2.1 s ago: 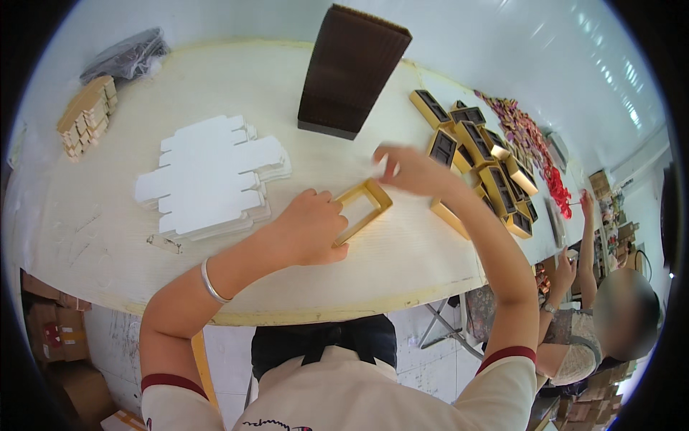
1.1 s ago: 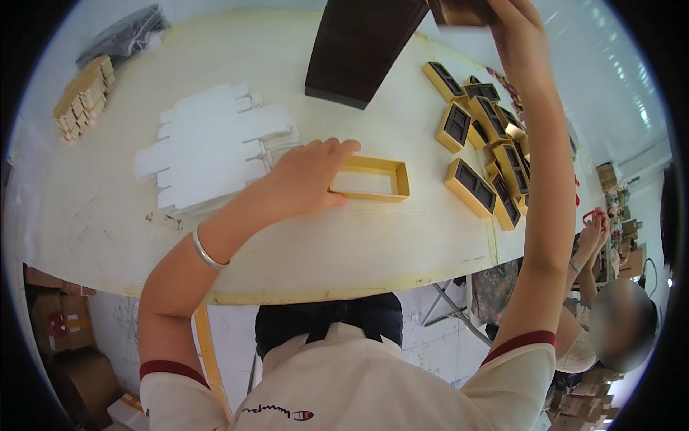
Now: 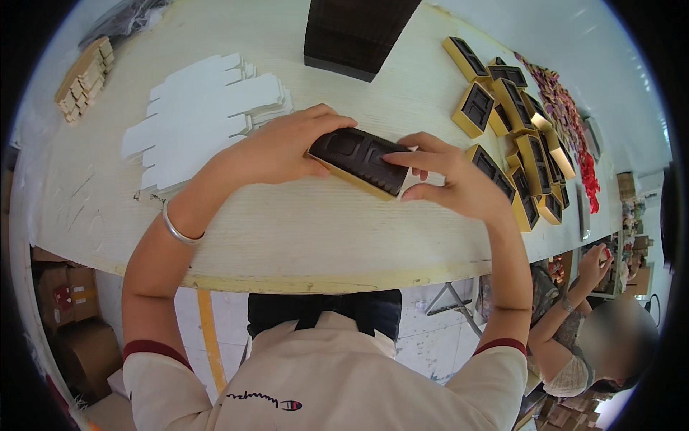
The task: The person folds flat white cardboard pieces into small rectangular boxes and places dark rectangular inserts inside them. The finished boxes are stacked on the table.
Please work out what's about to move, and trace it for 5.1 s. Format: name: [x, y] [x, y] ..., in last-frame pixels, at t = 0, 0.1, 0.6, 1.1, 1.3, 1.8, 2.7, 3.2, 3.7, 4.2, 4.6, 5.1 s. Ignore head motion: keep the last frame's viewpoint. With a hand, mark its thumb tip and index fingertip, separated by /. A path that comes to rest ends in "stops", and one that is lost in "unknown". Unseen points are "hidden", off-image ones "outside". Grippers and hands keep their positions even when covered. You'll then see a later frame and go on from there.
gold cardboard box: [353, 179] [352, 183] [341, 180] [340, 179] [344, 180] [354, 180] [505, 118] stops
dark plastic insert: [361, 157] [361, 162] [351, 170] [348, 169] [350, 162] [359, 166] [512, 114] stops
white and gold cardboard box blank: [198, 119] [198, 119] [198, 119] [198, 119] [198, 119] [198, 119] [197, 116] [209, 93] [340, 180] [330, 170] [379, 184] [352, 231]
left hand: [321, 176]/[351, 125] [326, 184]/[353, 126] [332, 211]/[368, 140] [336, 197]/[363, 140] [334, 192]/[363, 136] [345, 198]/[361, 142] [202, 181]/[200, 144] [199, 156]/[201, 136] [346, 214]/[347, 197] [318, 219]/[318, 208] [335, 220]/[345, 173] [325, 199]/[358, 169]
right hand: [401, 195]/[388, 159] [402, 192]/[390, 161] [387, 200]/[368, 181] [367, 212]/[373, 187] [368, 208]/[364, 175] [376, 216]/[373, 170] [428, 117]/[436, 89] [413, 140]/[423, 111] [382, 235]/[378, 219] [368, 220]/[367, 211] [365, 224]/[350, 202] [385, 292]/[380, 267]

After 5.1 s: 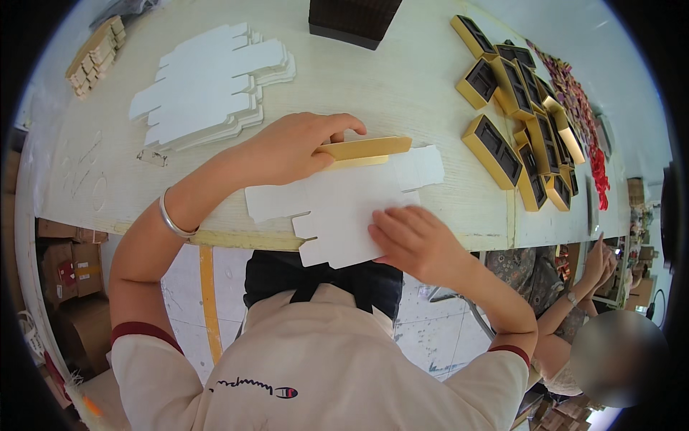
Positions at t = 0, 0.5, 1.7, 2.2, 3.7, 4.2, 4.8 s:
white and gold cardboard box blank: [350, 192] [346, 193] [372, 175] [367, 165] [366, 167] [371, 168] [351, 167]
left hand: [324, 158]/[358, 129] [328, 169]/[341, 169] [323, 220]/[353, 188] [349, 215]/[347, 204] [349, 228]/[356, 211] [308, 187]/[332, 182] [323, 208]/[325, 194]
right hand: [383, 259]/[378, 230] [368, 237]/[368, 216] [379, 228]/[384, 208] [375, 218]/[381, 212] [368, 234]/[366, 222] [400, 199]/[402, 181] [382, 212]/[372, 196]

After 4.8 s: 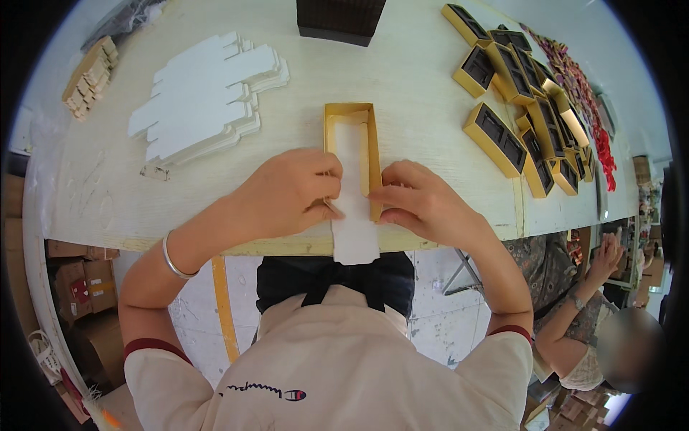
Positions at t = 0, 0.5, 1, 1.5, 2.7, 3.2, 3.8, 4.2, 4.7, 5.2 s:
white and gold cardboard box blank: [351, 167] [346, 172] [349, 178] [348, 175] [366, 145] [360, 146] [370, 166] [355, 165] [344, 171] [359, 165]
dark plastic insert: hidden hidden hidden hidden outside hidden [388, 144] [362, 140] [350, 149] [366, 148]
left hand: [327, 210]/[329, 196] [337, 220]/[337, 217] [343, 233]/[355, 193] [339, 234]/[336, 227] [337, 194]/[324, 174] [332, 179]/[355, 111] [337, 173]/[351, 113] [325, 170]/[356, 113] [320, 174]/[354, 111] [343, 182]/[370, 117]
right hand: [387, 210]/[375, 195] [377, 236]/[361, 210] [362, 230]/[376, 200] [361, 239]/[361, 225] outside unknown

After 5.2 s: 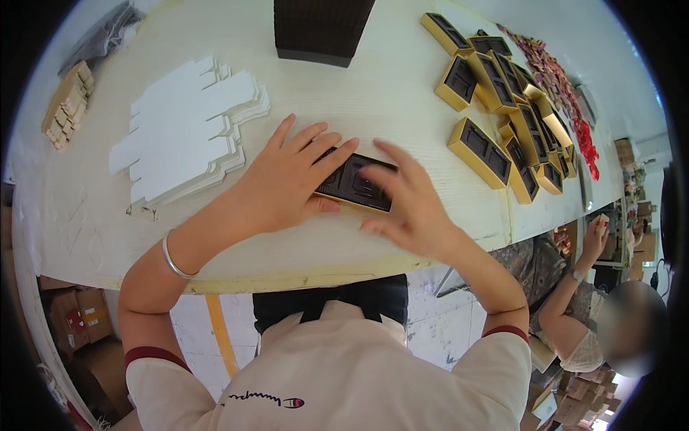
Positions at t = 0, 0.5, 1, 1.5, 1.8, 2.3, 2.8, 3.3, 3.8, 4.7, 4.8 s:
white and gold cardboard box blank: [347, 196] [457, 105] stops
dark plastic insert: [353, 180] [465, 96] [468, 102] stops
white and gold cardboard box blank: [179, 127] [180, 124] [172, 109] [326, 158] [316, 160] [321, 149] [349, 172] [344, 175] [347, 182] [357, 186] [361, 186]
left hand: [331, 209]/[354, 143] [196, 187]/[185, 140] [156, 173]/[159, 153] [328, 188]/[328, 179] [320, 219]/[320, 199] [314, 181]/[315, 168] [315, 155]/[322, 123] [327, 153]/[336, 151] [337, 226]/[331, 172] [358, 213]/[346, 197] [351, 230]/[350, 202]
right hand: [368, 211]/[361, 176] [469, 124]/[479, 103] [414, 157]/[420, 122] [377, 193]/[367, 178] [376, 204]/[364, 189] [358, 182]/[363, 177] [367, 208]/[351, 179] [378, 205]/[377, 190] [374, 217]/[362, 195] [368, 225]/[365, 198] [376, 233]/[375, 205]

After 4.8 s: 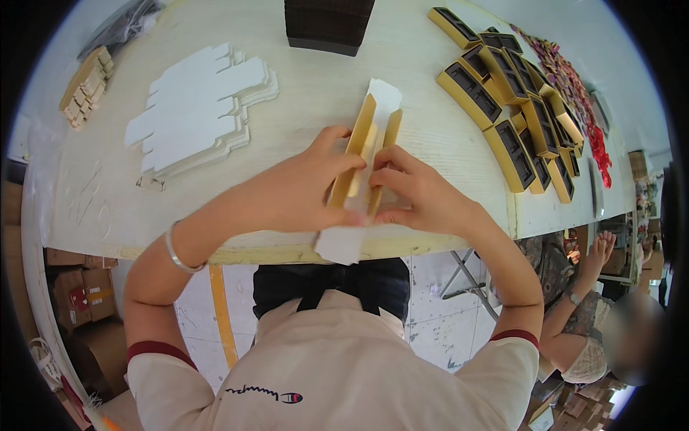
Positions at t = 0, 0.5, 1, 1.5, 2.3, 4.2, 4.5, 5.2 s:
white and gold cardboard box blank: [364, 167] [363, 156] [362, 155] [348, 183] [358, 186] [332, 190] [332, 181] [344, 179]
left hand: [351, 209]/[352, 182] [363, 211]/[359, 198] [358, 205]/[355, 200] [353, 247]/[357, 225] [325, 237]/[325, 230] [336, 245]/[335, 216] [333, 237]/[331, 205] [320, 232]/[316, 228]
right hand: [377, 215]/[376, 187] [374, 208]/[380, 193] [394, 237]/[374, 192] [369, 243]/[374, 216] [372, 240]/[359, 219] [353, 235]/[361, 214] [352, 232]/[346, 214] [358, 242]/[349, 225]

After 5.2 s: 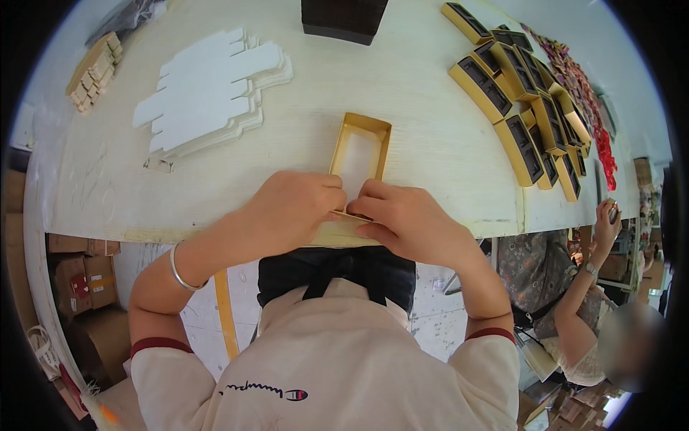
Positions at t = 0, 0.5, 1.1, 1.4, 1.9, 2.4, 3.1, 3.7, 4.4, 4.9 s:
white and gold cardboard box blank: [357, 164] [366, 148] [360, 137] [361, 133] [346, 137] [341, 132] [340, 125] [332, 126] [323, 129] [388, 109]
dark plastic insert: hidden hidden outside outside [388, 118] [352, 109] [353, 114] [335, 116] [326, 116] [393, 95]
left hand: [331, 217]/[328, 213] [339, 181]/[341, 164] [336, 170]/[342, 133] [338, 166]/[350, 122] [332, 151]/[345, 82] [314, 133]/[336, 75] [348, 154]/[365, 87] [340, 163]/[361, 100] [342, 172]/[352, 97] unknown
right hand: [369, 228]/[361, 210] [394, 171]/[400, 168] outside outside [395, 93]/[404, 106] [403, 152]/[382, 108] [379, 136]/[358, 119] [381, 144]/[361, 123] [347, 172]/[350, 129] [415, 142]/[419, 121]

